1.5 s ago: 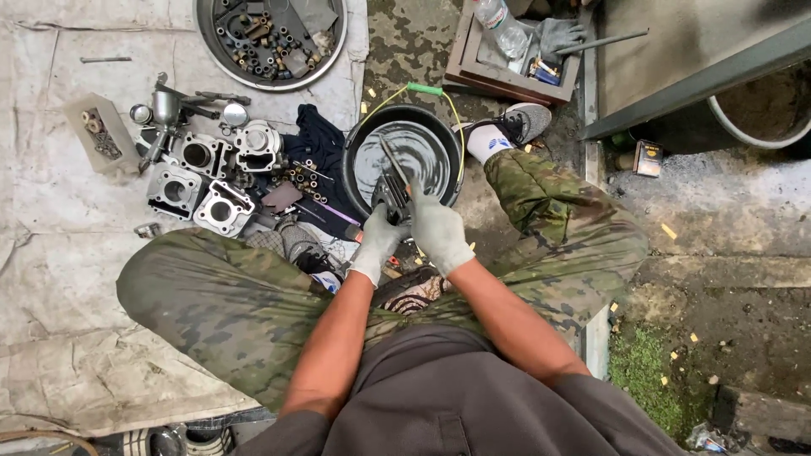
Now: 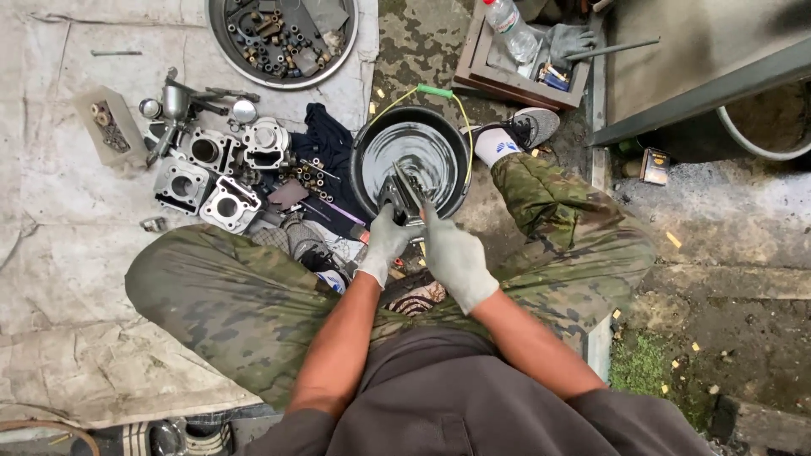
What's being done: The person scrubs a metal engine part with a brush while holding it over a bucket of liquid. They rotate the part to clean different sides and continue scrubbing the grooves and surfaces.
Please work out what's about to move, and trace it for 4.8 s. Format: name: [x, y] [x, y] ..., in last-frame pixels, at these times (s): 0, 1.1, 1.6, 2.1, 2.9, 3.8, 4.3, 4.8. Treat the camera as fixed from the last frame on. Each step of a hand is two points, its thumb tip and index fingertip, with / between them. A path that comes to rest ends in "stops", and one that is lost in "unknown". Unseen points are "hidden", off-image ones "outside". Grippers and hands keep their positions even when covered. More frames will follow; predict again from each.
wire brush with orange handle: [418, 203] [419, 199] [406, 185] [405, 172] [425, 191] [401, 212] stops
left hand: [427, 227]/[406, 212] [426, 225]/[404, 212] [421, 222]/[405, 212] [418, 221]/[404, 211] [422, 202]/[398, 206] stops
right hand: [425, 233]/[426, 206] [427, 228]/[425, 202] [416, 212]/[415, 192] [415, 201]/[418, 180] [440, 232]/[440, 209] [638, 347]/[633, 255] [567, 224]/[576, 188] [433, 243]/[462, 193]

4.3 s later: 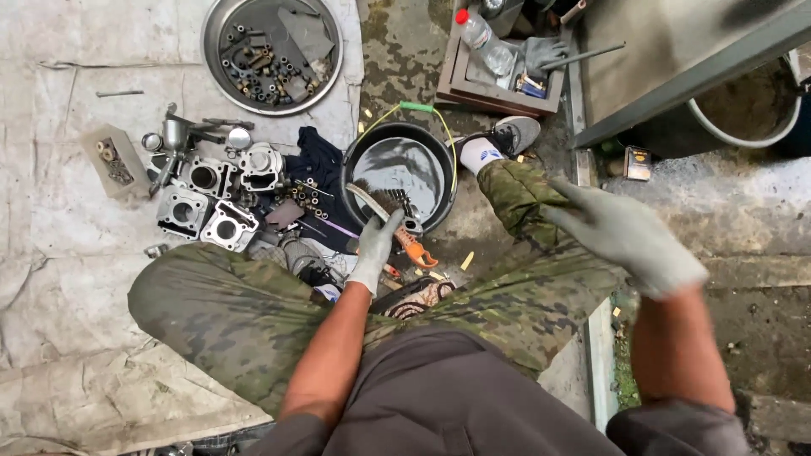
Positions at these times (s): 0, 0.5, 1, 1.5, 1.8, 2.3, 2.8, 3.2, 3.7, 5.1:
wire brush with orange handle: [392, 224] [390, 223] [401, 209] [387, 184] [396, 210] [397, 197] [390, 190] [392, 189] [402, 207] [399, 201]
left hand: [408, 211]/[396, 220] [406, 210]/[395, 222] [396, 209]/[389, 227] [414, 239]/[396, 228] [414, 240]/[391, 230] [414, 237]/[393, 228] [410, 233]/[394, 227] [407, 233]/[394, 228] [411, 236]/[392, 227] [413, 237]/[394, 228]
right hand: [540, 218]/[549, 185] [420, 247]/[444, 199] [412, 246]/[411, 210] [399, 215]/[396, 190] [406, 246]/[401, 216] [406, 230]/[401, 204] [397, 216]/[394, 192] [399, 218]/[397, 191] [409, 238]/[407, 208] [401, 228]/[397, 202]

